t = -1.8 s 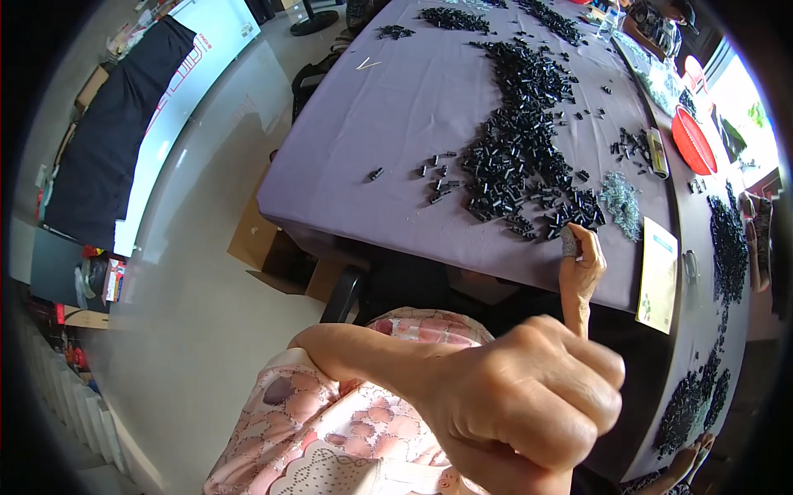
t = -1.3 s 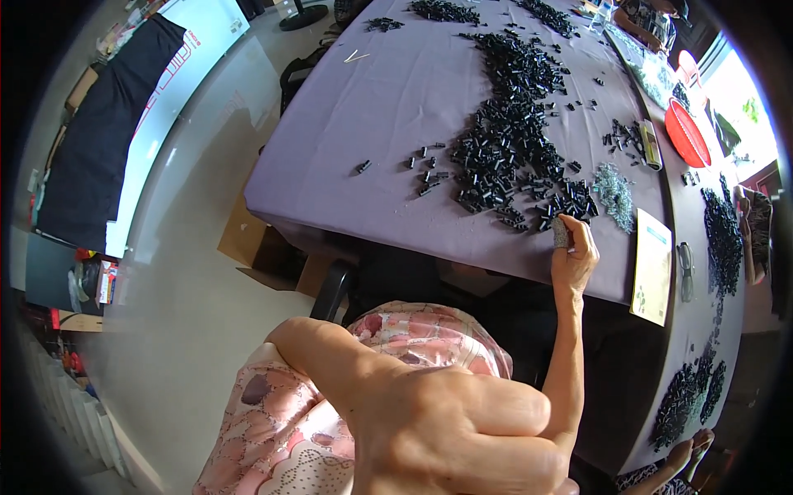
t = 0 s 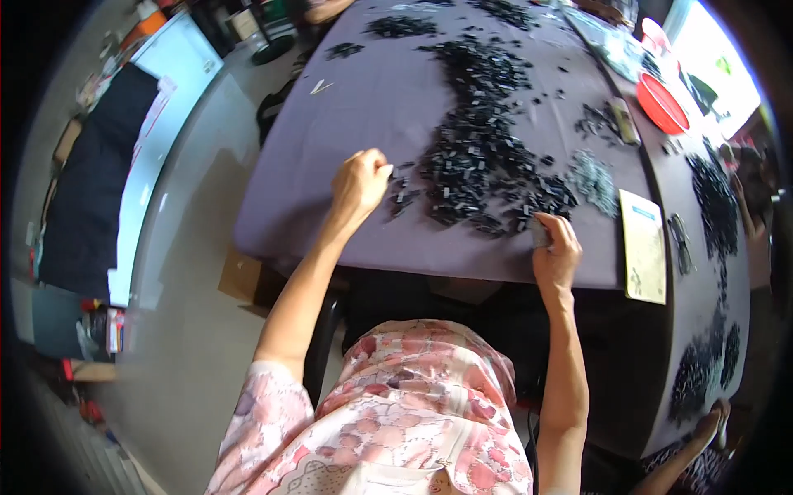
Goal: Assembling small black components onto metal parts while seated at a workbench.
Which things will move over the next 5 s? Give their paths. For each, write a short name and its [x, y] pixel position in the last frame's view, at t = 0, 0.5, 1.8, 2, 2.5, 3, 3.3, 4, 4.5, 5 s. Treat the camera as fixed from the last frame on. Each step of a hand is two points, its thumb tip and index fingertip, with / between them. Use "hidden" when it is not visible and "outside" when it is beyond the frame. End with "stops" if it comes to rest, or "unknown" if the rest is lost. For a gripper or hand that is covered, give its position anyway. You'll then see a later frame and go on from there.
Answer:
small black plastic tube: hidden hidden hidden [429, 212] [448, 231] [460, 252] [459, 249] [467, 246] [474, 250] [467, 238]
small black plastic cap: [406, 165] [406, 165] [406, 165] [406, 165] [406, 165] [406, 165] [406, 165] [406, 165] [429, 189] [454, 218]
left hand: [388, 169]/[380, 167] [365, 182]/[366, 176] [410, 210]/[406, 194] [430, 215]/[429, 204] [448, 239]/[446, 229] [458, 257]/[461, 247] [456, 255]/[460, 243] [463, 256]/[466, 246] [471, 256]/[474, 243] [465, 247]/[468, 237]
right hand: [540, 230]/[538, 216] [589, 217]/[592, 206] [589, 211]/[585, 200] [587, 206]/[587, 203] [520, 231]/[515, 217] [486, 268]/[472, 244] [475, 263]/[469, 245] [475, 212]/[455, 193] [407, 162]/[402, 161] [492, 213]/[479, 197]

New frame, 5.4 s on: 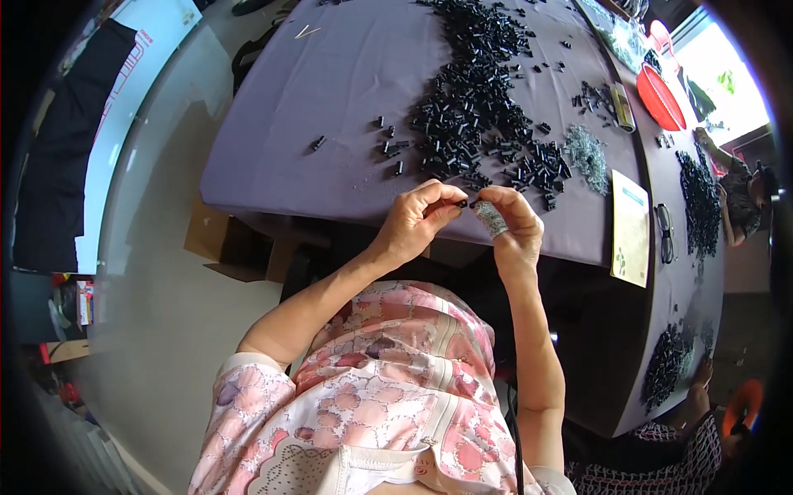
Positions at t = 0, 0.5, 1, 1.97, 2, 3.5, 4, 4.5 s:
small black plastic tube: [462, 204] [463, 206] [465, 208] [465, 206] [465, 206] [468, 210] [467, 214] [467, 225]
right hand: [487, 219]/[483, 196] [486, 228]/[484, 202] [487, 230]/[484, 205] [484, 231]/[480, 209] [484, 231]/[480, 209] [485, 225]/[486, 204] [472, 228]/[479, 214] [448, 241]/[461, 204]

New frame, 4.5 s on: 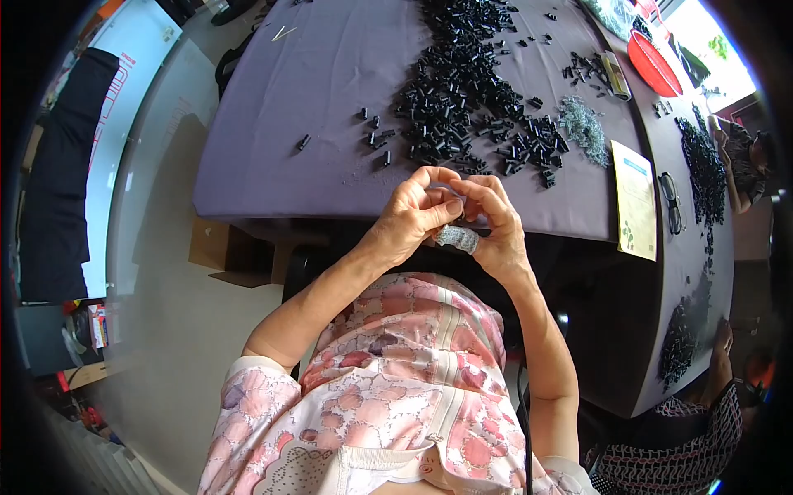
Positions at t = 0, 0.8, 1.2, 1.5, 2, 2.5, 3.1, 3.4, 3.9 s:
small black plastic tube: [461, 210] [467, 217] [470, 218] [474, 218] [399, 158] [366, 152] [315, 145] stops
small black plastic cap: [468, 203] [468, 207] [470, 209] [475, 211] hidden hidden [318, 139] stops
left hand: [454, 200]/[454, 178] [458, 207]/[451, 179] [457, 211]/[452, 184] [458, 212]/[453, 184] [390, 162]/[389, 156] [361, 126]/[360, 129] outside outside/[473, 485] outside/[465, 455]
right hand: [444, 228]/[454, 189] [450, 238]/[452, 199] [450, 238]/[454, 206] [453, 236]/[457, 207] [477, 211]/[473, 185] [549, 175]/[550, 166] [552, 182]/[549, 163] [548, 181]/[548, 169] [545, 181]/[546, 169]

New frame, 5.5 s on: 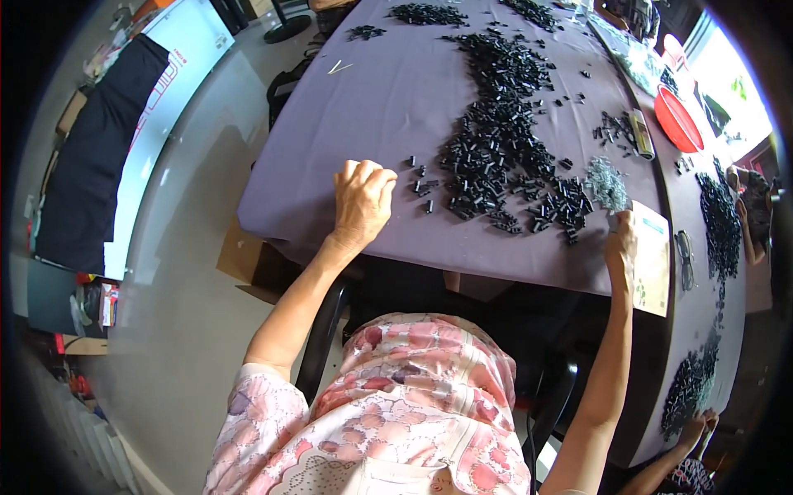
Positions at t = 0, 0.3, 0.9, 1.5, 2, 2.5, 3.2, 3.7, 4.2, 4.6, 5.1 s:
small black plastic tube: [424, 192] [424, 192] [423, 191] [423, 190] [490, 246] [486, 254] [467, 239] [463, 228] [462, 221] [463, 224] [465, 228]
left hand: [393, 182]/[392, 181] [410, 182]/[410, 182] [422, 199]/[421, 193] [420, 193]/[423, 185] [483, 251]/[486, 242] [480, 260]/[483, 250] [464, 241]/[466, 235] [464, 233]/[460, 225] [462, 228]/[460, 218] [465, 231]/[464, 220] [466, 234]/[465, 225]
right hand: [617, 225]/[617, 216] [596, 225]/[596, 212] [586, 243]/[588, 230] [586, 247]/[585, 230] [518, 264]/[514, 239] [514, 275]/[502, 252] [461, 286]/[459, 243] [501, 230]/[483, 198] [544, 222]/[534, 194] [559, 223]/[550, 195] [529, 223]/[519, 200]

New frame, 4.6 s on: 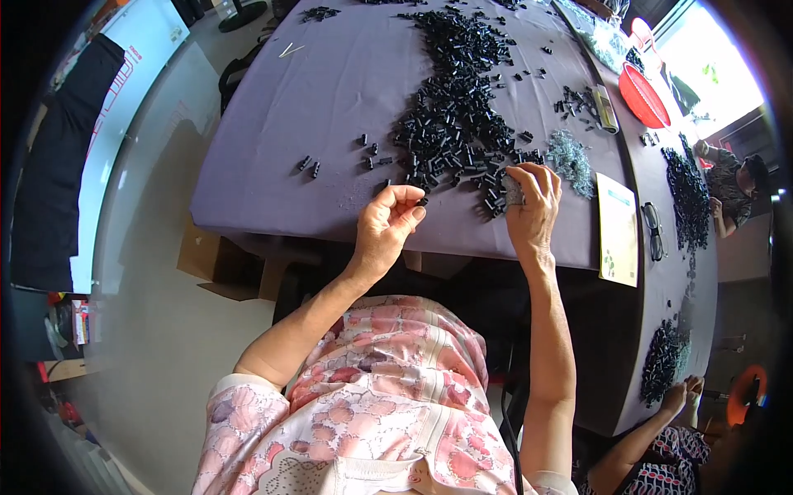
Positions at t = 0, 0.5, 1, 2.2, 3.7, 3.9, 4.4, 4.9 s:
small black plastic tube: [421, 202] [424, 205] [426, 205] [444, 221] [451, 230] [450, 227] [446, 245] [443, 238]
left hand: [424, 209]/[422, 197] [425, 212]/[423, 203] [426, 213]/[426, 204] [437, 223]/[444, 217] [444, 232]/[451, 227] [441, 225]/[450, 223] [439, 235]/[434, 212] [444, 237]/[437, 221]
right hand: [523, 198]/[513, 169] [491, 199]/[479, 176] [507, 200]/[494, 175] [474, 246]/[457, 217] [472, 243]/[462, 213] [471, 239]/[458, 219] [451, 257]/[443, 222] [441, 258]/[436, 231]

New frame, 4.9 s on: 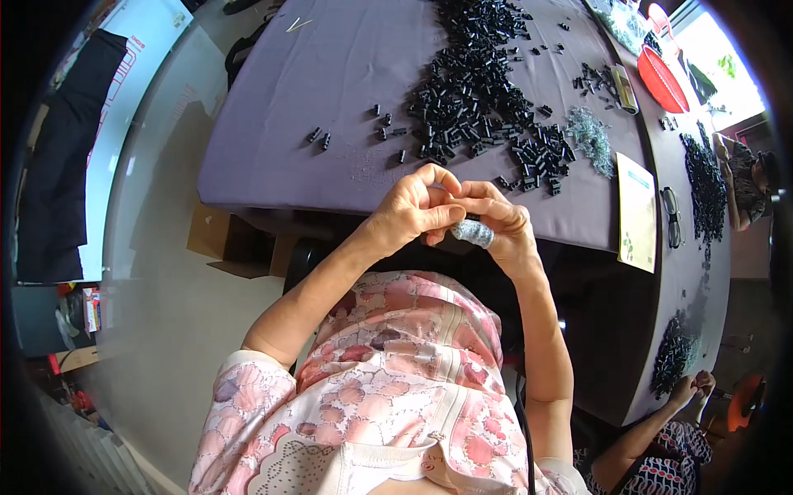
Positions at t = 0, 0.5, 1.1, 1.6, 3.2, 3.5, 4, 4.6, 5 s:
left hand: [461, 211]/[454, 193] [449, 194]/[445, 183] [454, 197]/[449, 186] [453, 206]/[449, 185] [448, 206]/[453, 186] [449, 201]/[449, 183] [405, 169]/[398, 162] [373, 152]/[375, 147] [364, 150]/[362, 141]
right hand: [458, 233]/[454, 204] [464, 225]/[459, 199] [449, 224]/[461, 192] [444, 236]/[453, 199] [450, 227]/[454, 199] [445, 229]/[446, 198] [569, 183]/[571, 177] [601, 173]/[601, 171] [605, 185]/[603, 172]

